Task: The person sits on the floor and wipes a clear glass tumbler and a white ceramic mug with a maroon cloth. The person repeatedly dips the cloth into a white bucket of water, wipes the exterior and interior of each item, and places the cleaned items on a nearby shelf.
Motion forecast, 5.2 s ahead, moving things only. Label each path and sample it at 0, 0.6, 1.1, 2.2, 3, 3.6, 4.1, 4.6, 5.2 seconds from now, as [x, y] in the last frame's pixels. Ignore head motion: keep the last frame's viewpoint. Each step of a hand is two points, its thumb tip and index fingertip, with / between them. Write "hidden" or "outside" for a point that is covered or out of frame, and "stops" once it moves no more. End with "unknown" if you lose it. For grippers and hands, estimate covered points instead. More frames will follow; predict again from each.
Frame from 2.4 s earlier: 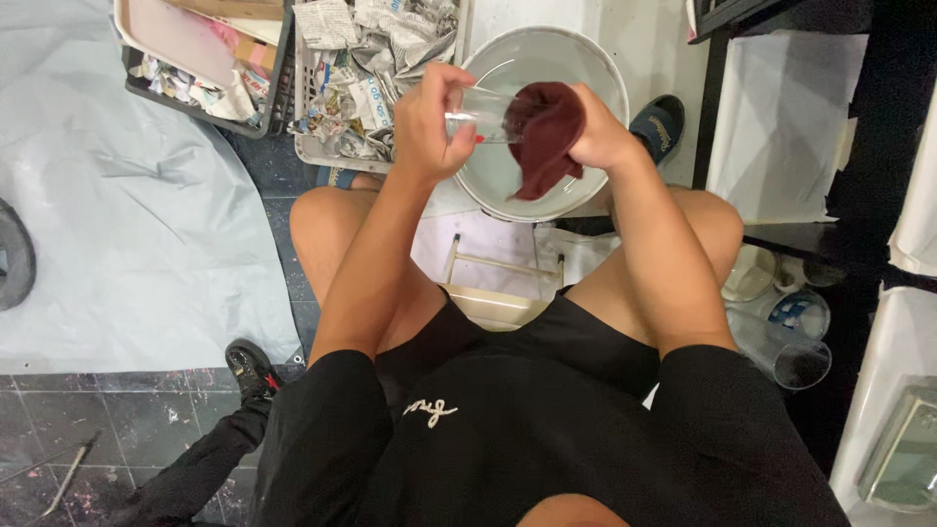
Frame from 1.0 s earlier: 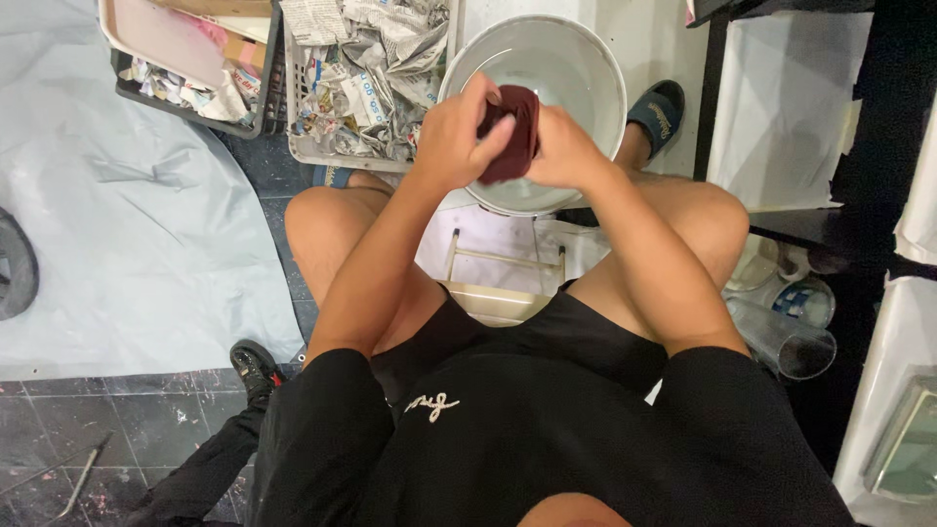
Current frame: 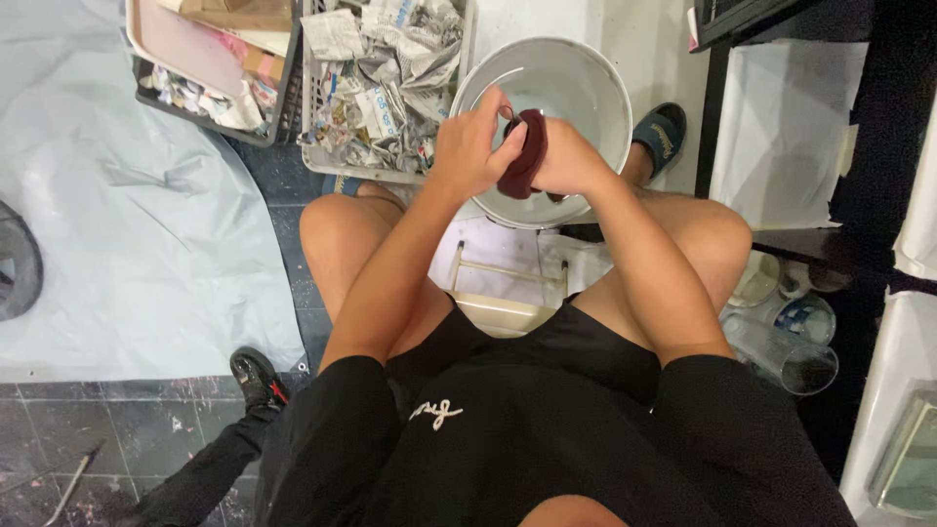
clear glass tumbler: [508, 126] [509, 122] [515, 123] [523, 118] [527, 135] [532, 121] [527, 123] [508, 167] [507, 142]
maroon cloth: [524, 152] [549, 118] [575, 109] [573, 136] [573, 144] [581, 124] [578, 127] [532, 190] [534, 143]
left hand: [528, 129]/[507, 109] [479, 95]/[486, 106] [519, 154]/[503, 92] [510, 161]/[505, 104] [491, 121]/[506, 138] [496, 126]/[510, 100] [499, 142]/[507, 104] [505, 173]/[506, 136] [512, 127]/[494, 127]
right hand: [511, 168]/[519, 150] [530, 139]/[541, 95] [595, 70]/[586, 72] [596, 99]/[587, 96] [576, 134]/[577, 110] [585, 113]/[580, 106] [582, 116]/[577, 106] [529, 184]/[520, 171] [512, 159]/[530, 136]

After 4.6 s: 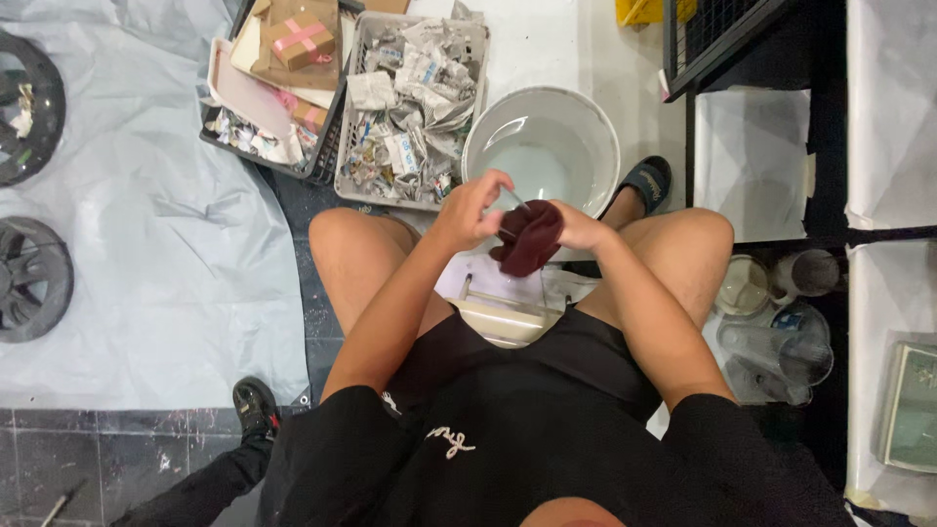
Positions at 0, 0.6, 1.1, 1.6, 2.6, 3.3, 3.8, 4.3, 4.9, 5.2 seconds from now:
clear glass tumbler: [508, 214] [506, 196] [505, 202] [497, 202] [847, 166] hidden hidden hidden hidden hidden
maroon cloth: [529, 237] [530, 196] [518, 221] [513, 236] [704, 341] [697, 365] [700, 374] [692, 381] [710, 410] [701, 415]
left hand: [506, 214]/[507, 185] [510, 183]/[495, 186] [513, 198]/[502, 186] [491, 191]/[494, 185] [814, 165]/[877, 94] outside outside outside [868, 270]/[875, 265] [873, 309]/[893, 311]
right hand: [526, 231]/[518, 222] [511, 209]/[526, 190] [505, 238]/[514, 222] [498, 239]/[497, 221] [658, 336]/[676, 304] [663, 353]/[685, 326] [678, 358]/[697, 330] [675, 365]/[686, 334] [707, 393]/[703, 350] [709, 398]/[695, 354]

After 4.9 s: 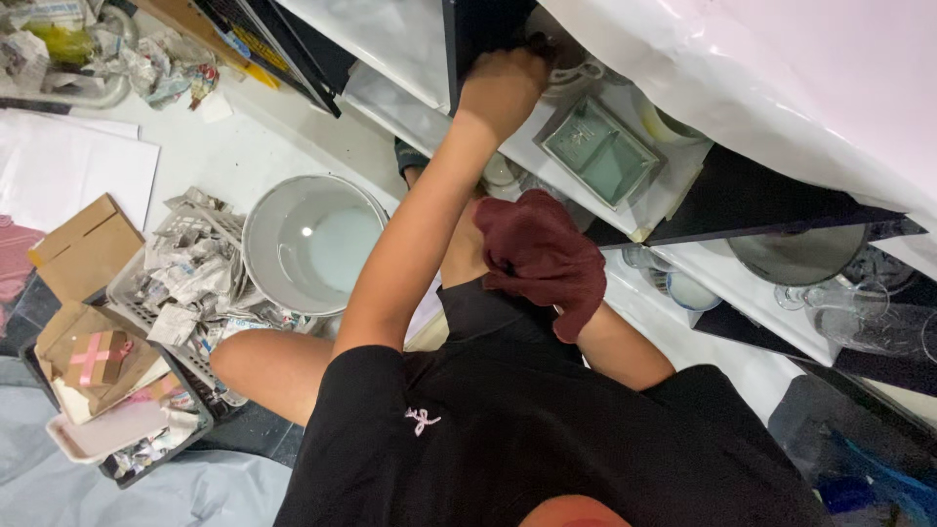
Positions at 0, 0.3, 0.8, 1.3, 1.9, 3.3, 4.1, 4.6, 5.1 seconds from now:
maroon cloth: [542, 258] [547, 265] [503, 243] [399, 195] [351, 239] [316, 261] [333, 263] [329, 258] [349, 252]
white patterned ceramic mug: [564, 56] [557, 66] [322, 183] [311, 227] [333, 252] [304, 259] [276, 260] [286, 257] [304, 245]
left hand: [534, 78]/[536, 69] [532, 107]/[542, 95] [316, 198]/[321, 196] [298, 238]/[323, 226] [312, 242]/[335, 234] [294, 254]/[328, 236] [318, 269]/[287, 238] [313, 259]/[294, 237] [326, 258]/[307, 237]
right hand: [519, 254]/[504, 228] [529, 253]/[509, 233] [486, 223]/[465, 223] [421, 161]/[403, 181] [346, 249]/[330, 241] [324, 284]/[302, 277] [325, 269]/[307, 256] [321, 265]/[299, 249] [342, 257]/[324, 231]

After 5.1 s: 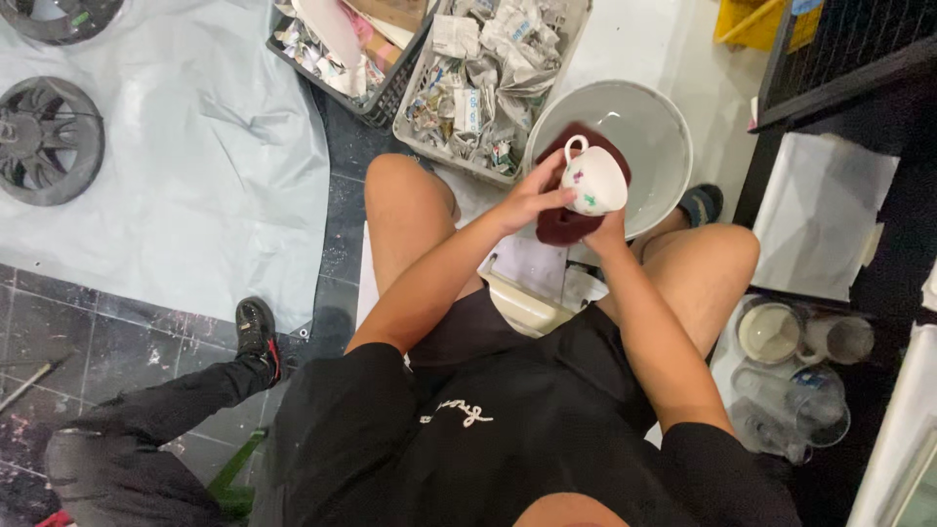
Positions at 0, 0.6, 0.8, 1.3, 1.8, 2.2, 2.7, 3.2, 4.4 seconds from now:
maroon cloth: [574, 205] [616, 197] [619, 205] [606, 205] [610, 202] [607, 199] [609, 196] [609, 196] [608, 187]
white patterned ceramic mug: [593, 180] [626, 165] [600, 178] [585, 184] [591, 179] [594, 189] [588, 171] [584, 176] [584, 195]
left hand: [569, 194]/[577, 155] [588, 199]/[575, 142] [589, 203]/[584, 141] [590, 219]/[587, 147] [590, 210]/[591, 142] [581, 213]/[612, 169] [586, 205]/[584, 138] [582, 206]/[582, 137] [581, 226]/[590, 174]
right hand: [566, 201]/[587, 168] [653, 180]/[617, 153] [639, 181]/[610, 161] [625, 176]/[601, 172] [619, 178]/[593, 171] [598, 182]/[596, 171] [608, 183]/[593, 170] [612, 177]/[595, 162] [605, 185]/[607, 160]

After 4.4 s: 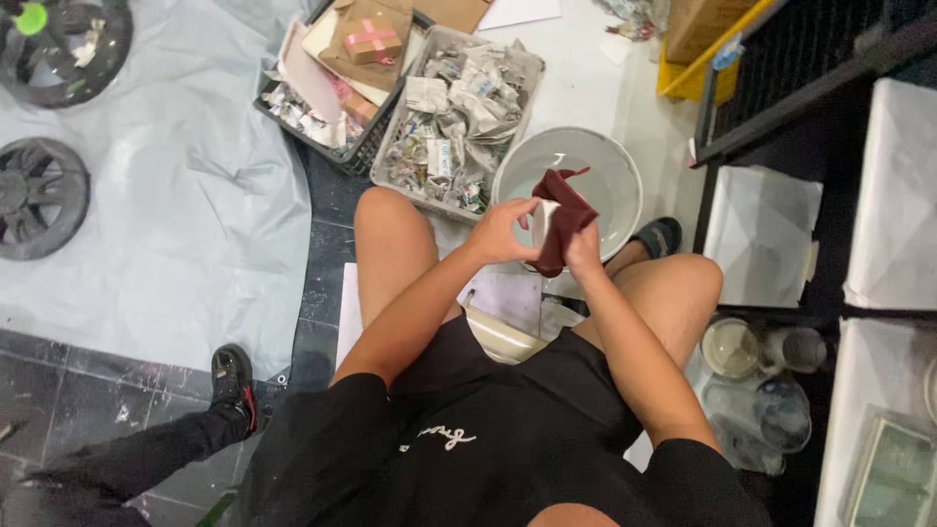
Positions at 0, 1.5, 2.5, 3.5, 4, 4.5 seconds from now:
maroon cloth: [564, 220] [563, 231] [539, 238] [577, 224] [502, 248] [540, 239]
white patterned ceramic mug: [543, 224] [533, 237] [517, 208] [521, 241] [501, 221] [526, 209]
left hand: [543, 252]/[546, 206] [518, 245]/[532, 198] [521, 214]/[519, 189] [500, 213]/[522, 241] [484, 206]/[509, 212] [517, 211]/[516, 197]
right hand: [561, 217]/[561, 196] [553, 232]/[552, 213] [526, 242]/[529, 221] [555, 257]/[562, 194] [505, 264]/[499, 245] [540, 239]/[536, 230]

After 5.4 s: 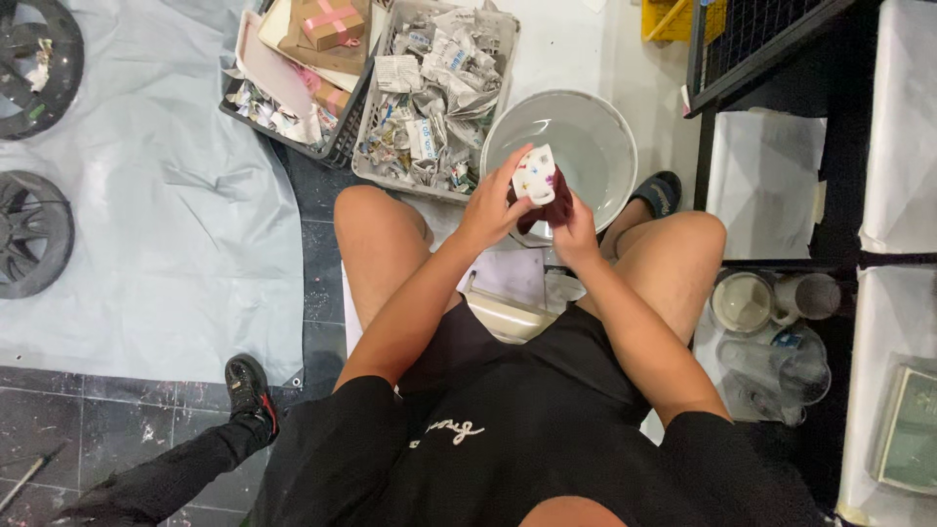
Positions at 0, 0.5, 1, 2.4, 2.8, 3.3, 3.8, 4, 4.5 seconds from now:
maroon cloth: [550, 203] [515, 218] [538, 197] [546, 185] [548, 195] [554, 193] [557, 179] [533, 187] [532, 191]
white patterned ceramic mug: [534, 174] [507, 190] [526, 171] [535, 164] [537, 165] [536, 164] [538, 160] [515, 166] [511, 172]
left hand: [534, 198]/[527, 148] [490, 165]/[514, 184] [497, 190]/[512, 144] [518, 181]/[515, 183] [503, 169]/[506, 193] [504, 167]/[516, 187] [504, 171]/[515, 182] [485, 165]/[502, 178] [508, 182]/[512, 183]
right hand: [550, 204]/[546, 185] [520, 231]/[513, 218] [540, 197]/[539, 174] [519, 189]/[549, 145] [564, 167]/[542, 155] [568, 172]/[547, 151] [550, 177]/[551, 161] [527, 203]/[531, 184] [528, 201]/[523, 189]

